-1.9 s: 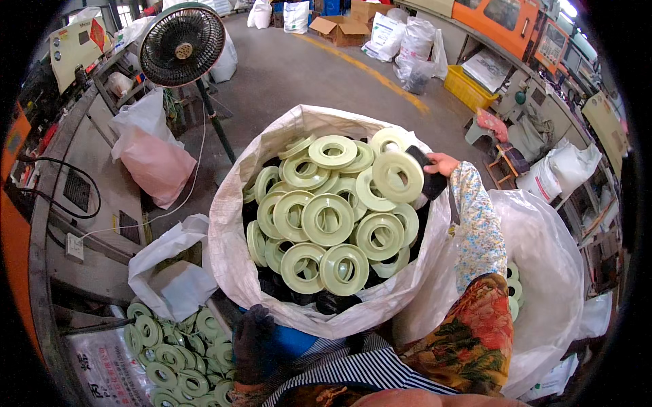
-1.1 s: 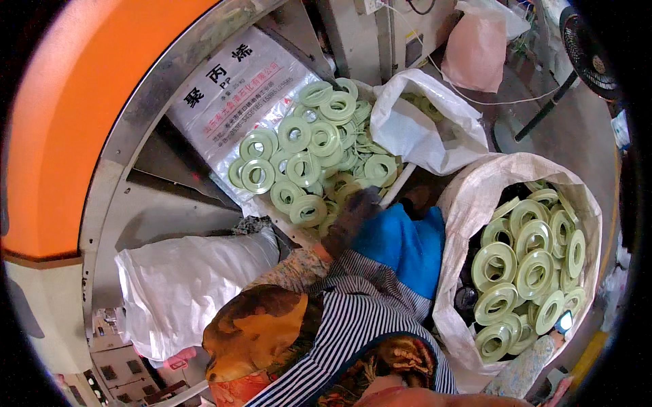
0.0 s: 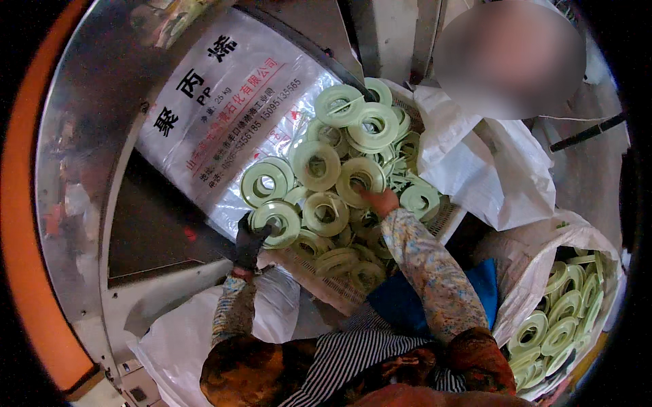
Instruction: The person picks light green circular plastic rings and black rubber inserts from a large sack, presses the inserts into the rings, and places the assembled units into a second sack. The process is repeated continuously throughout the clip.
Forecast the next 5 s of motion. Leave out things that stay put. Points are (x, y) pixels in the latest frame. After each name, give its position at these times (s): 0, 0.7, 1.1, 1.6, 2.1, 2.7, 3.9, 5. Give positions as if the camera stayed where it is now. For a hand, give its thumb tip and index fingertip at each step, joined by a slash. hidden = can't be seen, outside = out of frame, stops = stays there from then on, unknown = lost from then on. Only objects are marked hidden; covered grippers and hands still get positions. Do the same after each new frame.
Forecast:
bunch of light green plastic rings: (318, 198) (337, 158) (339, 168) (350, 170) (349, 208) (591, 303) hidden hidden
bunch of light green plastic rings: hidden hidden hidden hidden hidden hidden (359, 231) (345, 202)
left hand: (272, 227)/(255, 211) (317, 159)/(304, 142) (319, 176)/(300, 146) (329, 181)/(316, 152) (329, 220)/(319, 183) (584, 329)/(612, 265) (305, 230)/(292, 216) (329, 235)/(318, 216)
right hand: (363, 197)/(368, 185) (385, 140)/(402, 138) (377, 153)/(384, 143) (374, 156)/(376, 144) (381, 189)/(388, 172) unknown

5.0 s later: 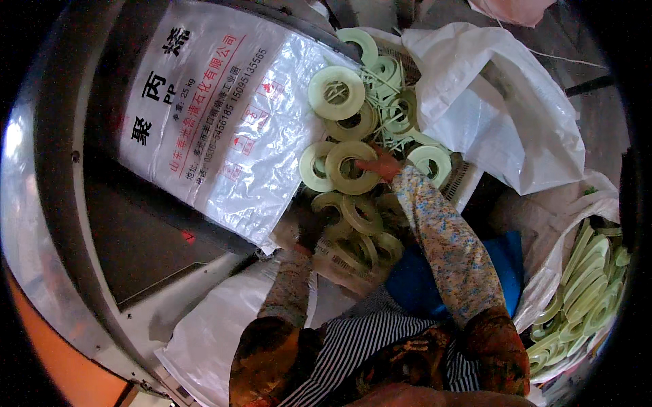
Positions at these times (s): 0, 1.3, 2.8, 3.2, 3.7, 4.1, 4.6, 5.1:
bunch of light green plastic rings: (344, 171) (329, 170) (605, 283) (601, 312) hidden hidden hidden hidden
light green plastic ring: hidden hidden (538, 344) (538, 344) (528, 349) (504, 337) (514, 359) (513, 374)
black rubber insert: hidden hidden hidden hidden hidden hidden (511, 359) (508, 376)
left hand: (333, 210)/(317, 190) (322, 193)/(309, 174) unknown
right hand: (354, 162)/(360, 145) (339, 169)/(340, 151) unknown

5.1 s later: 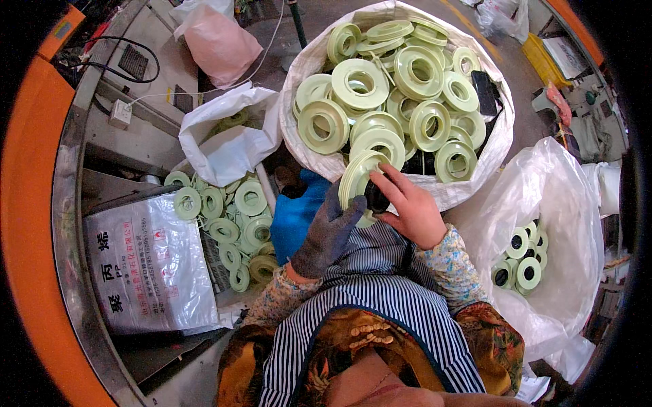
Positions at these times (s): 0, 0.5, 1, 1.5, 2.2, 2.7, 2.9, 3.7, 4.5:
light green plastic ring: (364, 187) (362, 185) (538, 204) hidden hidden hidden hidden hidden hidden
light green plastic ring: (378, 149) (378, 149) (378, 149) (357, 160) (356, 185) (350, 186) (353, 188) (351, 193) (518, 259)
black rubber insert: hidden hidden hidden (381, 178) (383, 187) (362, 191) (367, 194) (366, 200) (518, 259)
left hand: (360, 197)/(354, 176) (350, 198)/(348, 173) (346, 188)/(330, 165) (347, 171)/(343, 158) (352, 206)/(345, 174) (339, 200)/(346, 181) (349, 212)/(337, 179) (348, 214)/(350, 180) (316, 124)/(296, 104)
right hand: (381, 216)/(372, 173) (364, 213)/(376, 165) (498, 191)/(475, 171) (386, 188)/(396, 177) (374, 199)/(384, 190) (365, 212)/(364, 187) (375, 213)/(367, 190) (365, 220)/(363, 172) (404, 175)/(406, 170)

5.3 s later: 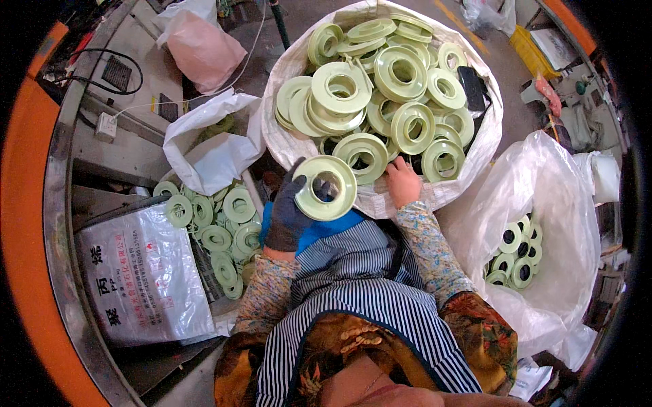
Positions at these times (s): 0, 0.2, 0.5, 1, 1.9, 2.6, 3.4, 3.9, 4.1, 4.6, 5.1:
light green plastic ring: (325, 187) (325, 194) (331, 195) (341, 198) (340, 203) (340, 204) (340, 213) (339, 205) (331, 208) (334, 210) (367, 200)
black rubber insert: hidden hidden hidden (352, 199) (352, 206) (354, 210) (354, 216) (353, 211) (344, 211) (349, 215) (363, 200)
left hand: (301, 177)/(307, 164) (319, 202)/(314, 184) (328, 210)/(316, 188) (345, 214)/(337, 178) (336, 207)/(335, 178) (346, 220)/(337, 181) (343, 230)/(334, 194) (331, 217)/(322, 192) (324, 222)/(317, 199) (331, 222)/(329, 196) (347, 218)/(341, 191)
right hand: (389, 175)/(389, 165) (396, 166)/(403, 155) (408, 163)/(412, 148) (354, 203)/(348, 171) (349, 231)/(345, 181) (349, 232)/(353, 184) (360, 235)/(344, 212) (347, 237)/(357, 186) (355, 234)/(338, 211) (354, 238)/(339, 200) (389, 192)/(364, 191)

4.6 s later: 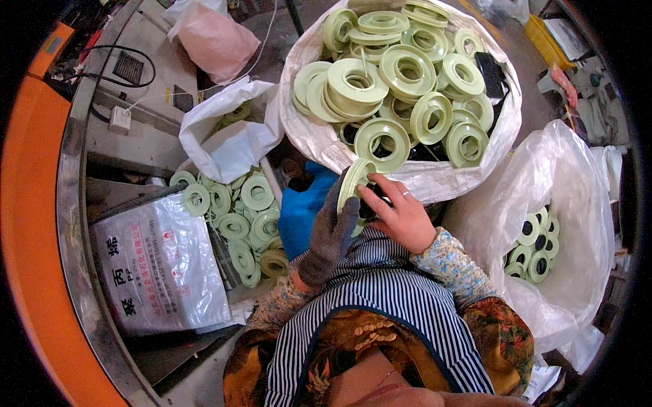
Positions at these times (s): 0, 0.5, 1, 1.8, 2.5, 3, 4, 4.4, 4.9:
light green plastic ring: (356, 194) (387, 186) (514, 171) hidden hidden hidden hidden hidden hidden
black rubber insert: (370, 200) (384, 186) (518, 169) hidden hidden hidden hidden hidden hidden
light green plastic ring: (382, 146) (382, 146) (382, 146) (353, 169) (353, 182) (356, 181) (371, 180) (560, 201) hidden
black rubber insert: hidden hidden hidden hidden hidden (369, 174) (383, 188) (555, 193) hidden
light green plastic ring: (358, 81) (358, 81) (358, 81) (358, 81) (358, 81) (358, 81) (358, 81) (358, 81) (347, 126)
left hand: (353, 207)/(350, 180) (367, 203)/(362, 176) (381, 169)/(363, 138) (344, 180)/(336, 163) (348, 187)/(344, 171) (354, 190)/(348, 172) (375, 198)/(364, 165) (352, 148)/(327, 123) (340, 127)/(331, 114)
right hand: (375, 224)/(360, 184) (410, 178)/(385, 176) (502, 171)/(476, 144) (399, 161)/(413, 143) (396, 164)/(397, 154) (373, 187)/(376, 175) (379, 189)/(380, 176) (440, 160)/(423, 150) (392, 164)/(391, 158)

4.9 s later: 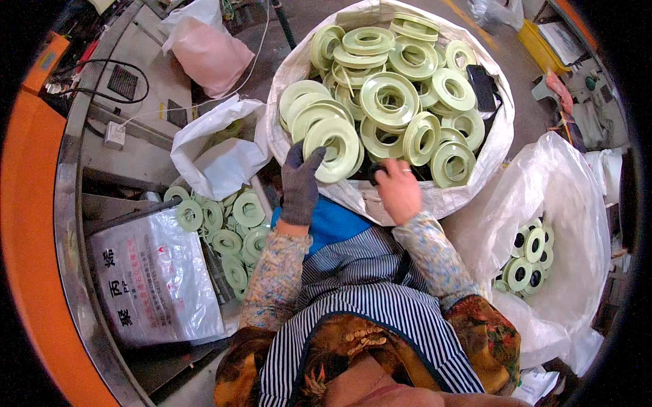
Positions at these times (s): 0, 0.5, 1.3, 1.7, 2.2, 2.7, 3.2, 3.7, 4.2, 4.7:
light green plastic ring: (331, 150) (334, 190) (342, 201) (345, 206) (345, 212) (348, 206) (349, 211) (351, 207) (547, 215) (528, 235)
black rubber insert: (378, 173) (351, 183) (359, 204) (361, 208) (359, 210) (355, 209) (355, 217) (362, 211) (548, 209) (527, 233)
light green plastic ring: (320, 118) (320, 118) (320, 118) (320, 118) (320, 118) (320, 118) (320, 118) (320, 118) (317, 136) (303, 159)
left hand: (325, 150)/(317, 135) (350, 212)/(342, 185) (327, 214)/(337, 187) (333, 228)/(339, 193) (336, 221)/(332, 195) (361, 237)/(339, 194) (341, 227)/(343, 197) (343, 229)/(341, 198) (309, 153)/(286, 138) (299, 170)/(300, 155)
right hand: (379, 184)/(378, 178) (351, 211)/(360, 201) (367, 225)/(346, 191) (371, 230)/(347, 198) (369, 226)/(346, 201) (350, 230)/(353, 191) (349, 240)/(361, 191) (351, 226)/(354, 205) (371, 183)/(370, 175) (370, 180)/(366, 173)

